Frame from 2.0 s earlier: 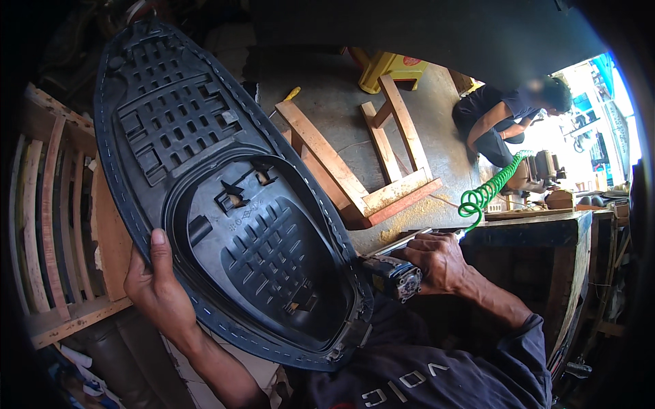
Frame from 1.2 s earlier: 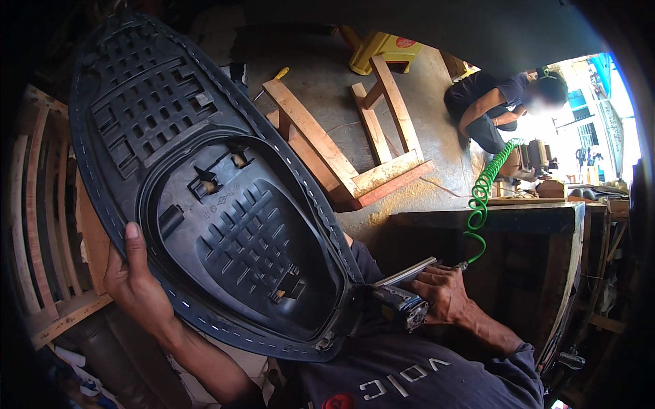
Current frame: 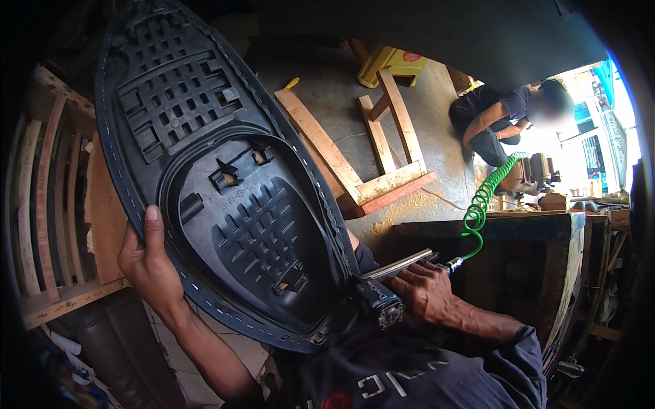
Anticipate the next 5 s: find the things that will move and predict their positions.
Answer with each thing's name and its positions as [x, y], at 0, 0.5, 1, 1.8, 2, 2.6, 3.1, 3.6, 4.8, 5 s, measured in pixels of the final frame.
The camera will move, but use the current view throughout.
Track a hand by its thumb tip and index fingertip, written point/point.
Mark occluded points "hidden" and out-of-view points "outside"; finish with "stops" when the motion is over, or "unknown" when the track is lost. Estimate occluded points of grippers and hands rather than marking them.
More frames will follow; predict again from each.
black motorcycle seat: [223, 169] [221, 168] [221, 168] [214, 169] [213, 168] [257, 173] [281, 179] stops
blue pneumatic staple gun with green hose: [380, 299] [411, 274] [410, 249] [399, 249] [396, 253] [402, 240] [463, 218] [503, 211] [429, 224] [428, 219]
left hand: [145, 207]/[150, 201] [147, 206]/[152, 202] [147, 204]/[154, 200] [147, 206]/[150, 200] [146, 207]/[150, 202] [197, 220]/[168, 199] [404, 275]/[363, 219] [411, 305]/[383, 282] [369, 274]/[359, 262] [369, 270]/[360, 260]
right hand: [398, 307]/[391, 279] [417, 284]/[416, 257] [414, 264]/[414, 231] [403, 266]/[406, 231] [400, 269]/[402, 235] [398, 263]/[398, 233] [455, 276]/[445, 249] [528, 284]/[520, 267] [437, 215]/[444, 202] [434, 211]/[442, 199]

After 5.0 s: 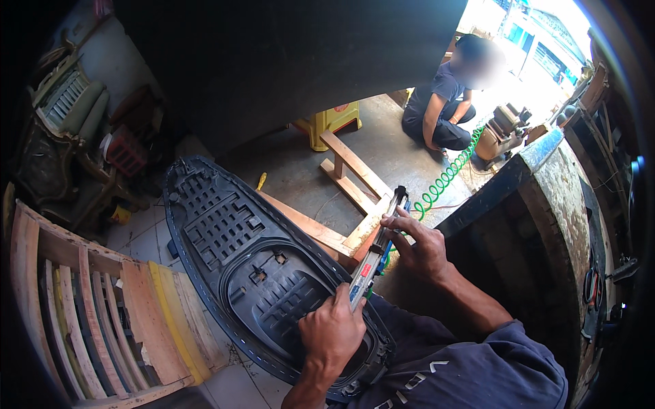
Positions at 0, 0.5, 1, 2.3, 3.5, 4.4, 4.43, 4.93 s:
blue pneumatic staple gun with green hose: [385, 243] [389, 243] [443, 214] [413, 236] [339, 254] [353, 214] [353, 215] [342, 225]
left hand: [359, 302]/[347, 298] [361, 306]/[348, 301] [393, 307]/[380, 289] [326, 271]/[313, 261] [211, 283]/[186, 262] [211, 295]/[200, 283] [211, 295]/[199, 283] [227, 275]/[214, 260]
right hand: [389, 234]/[388, 223] [387, 239]/[386, 224] [470, 191]/[430, 199] [403, 264]/[398, 242] [355, 244]/[354, 237] [366, 219]/[371, 208] [367, 221]/[371, 210] [356, 229]/[361, 218]

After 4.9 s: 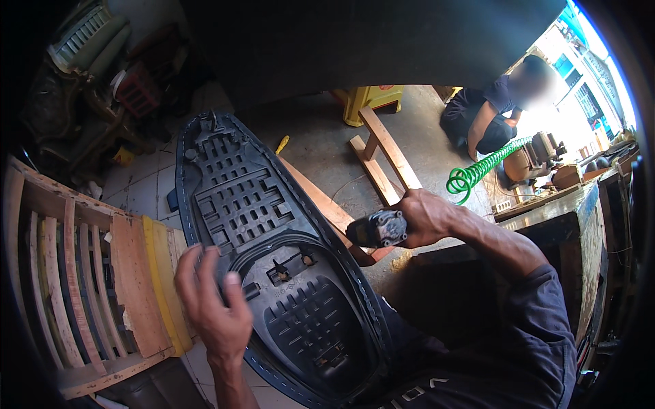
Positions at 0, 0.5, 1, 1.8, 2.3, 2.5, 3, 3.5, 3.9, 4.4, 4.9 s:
blue pneumatic staple gun with green hose: [379, 229] [408, 221] [409, 224] [352, 243] [351, 251] [362, 231] [365, 256] [358, 253] [434, 259] [416, 272] [412, 270]
left hand: [237, 274]/[222, 253] [342, 285]/[333, 254] [337, 282]/[323, 252] [200, 229]/[180, 214] [197, 233]/[186, 215] [195, 235]/[184, 217] [194, 235]/[183, 217] [192, 233]/[182, 219] [366, 305]/[363, 283] [362, 305]/[357, 278] [365, 299]/[358, 284]
right hand: [395, 238]/[401, 225] [420, 235]/[410, 216] [424, 238]/[409, 215] [368, 247]/[374, 231] [364, 247]/[370, 232] [379, 240]/[382, 226] [380, 253]/[379, 239] [380, 257]/[381, 240] [434, 278]/[433, 261] [426, 286]/[417, 264] [423, 284]/[413, 261]

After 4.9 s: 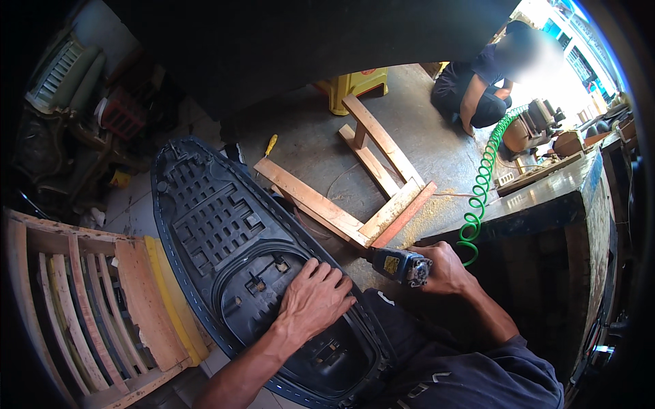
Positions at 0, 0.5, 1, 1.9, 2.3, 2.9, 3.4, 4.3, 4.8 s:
black motorcycle seat: [254, 266] [255, 274] [258, 269] [259, 270] [265, 272] [266, 270] [269, 271] [255, 274] [253, 274]
blue pneumatic staple gun with green hose: [402, 266] [392, 285] [408, 264] [376, 280] [378, 285] [386, 272] [388, 280] [421, 295] [427, 299]
left hand: [353, 301]/[345, 286] [320, 273]/[316, 253] [353, 303]/[343, 287] [314, 286]/[314, 243] [314, 285]/[315, 249] [311, 285]/[314, 250] [310, 284]/[316, 249] [355, 333]/[363, 317] [359, 342]/[369, 320]
right hand: [414, 280]/[403, 256] [407, 290]/[390, 268] [423, 277]/[408, 253] [395, 276]/[364, 256] [393, 280]/[381, 261] [406, 274]/[379, 250] [406, 280]/[390, 260] [433, 307]/[421, 285] [436, 314]/[426, 289]

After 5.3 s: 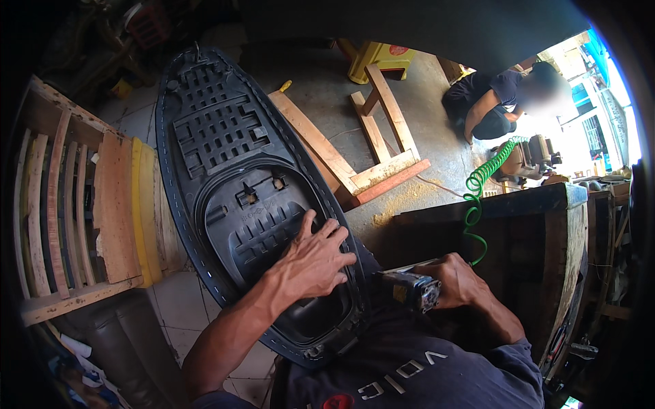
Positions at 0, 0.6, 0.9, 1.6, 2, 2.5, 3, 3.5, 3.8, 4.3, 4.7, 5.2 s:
black motorcycle seat: [248, 189] [247, 190] [247, 190] [247, 188] [248, 188] [253, 184] [252, 185] [253, 182] [253, 182] [262, 178] [255, 177] [254, 179]
blue pneumatic staple gun with green hose: [411, 289] [426, 306] [420, 305] [407, 320] [396, 319] [388, 320] [394, 321] [402, 320] [405, 310] [389, 307] [499, 269] [585, 248]
left hand: [342, 283]/[352, 263] [354, 317]/[359, 309] [358, 315]/[359, 307] [360, 285]/[363, 270] [360, 283]/[363, 270] [361, 278]/[363, 268] [361, 278]/[361, 268] [362, 275]/[360, 267] [365, 273]/[363, 264] [365, 270]/[367, 262] [366, 270]/[365, 263] [363, 277]/[366, 268]
right hand: [422, 302]/[412, 277] [430, 319]/[421, 294] [429, 316]/[423, 293] [421, 330]/[409, 305] [406, 329]/[399, 301] [401, 327]/[397, 305] [402, 331]/[398, 306] [411, 333]/[409, 310] [415, 328]/[417, 315] [394, 324]/[404, 311] [484, 284]/[479, 267] [599, 251]/[594, 244]

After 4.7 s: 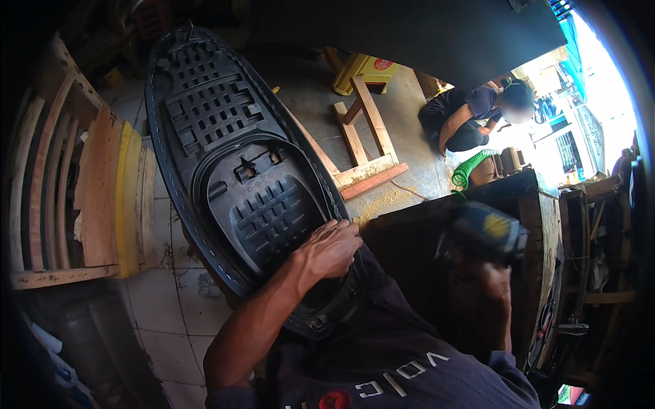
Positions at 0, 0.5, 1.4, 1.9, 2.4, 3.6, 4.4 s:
black motorcycle seat: [246, 166] [245, 167] [242, 160] [250, 157] [254, 154] [277, 182] [277, 185]
blue pneumatic staple gun with green hose: [483, 235] [560, 236] [552, 249] stops
black-handled scissors: hidden hidden [548, 335] [548, 335] [548, 335] hidden [370, 208]
left hand: [351, 258]/[350, 251] [349, 264]/[352, 255] [202, 215]/[172, 203] [205, 220]/[192, 204] [185, 228]/[181, 201] [213, 268]/[194, 214] [219, 263]/[197, 218]
right hand: [470, 254]/[463, 240] [575, 239]/[569, 233] [332, 140]/[330, 139] [311, 147]/[313, 156] [302, 126]/[303, 144] [545, 258]/[553, 245] [312, 188]/[324, 195]

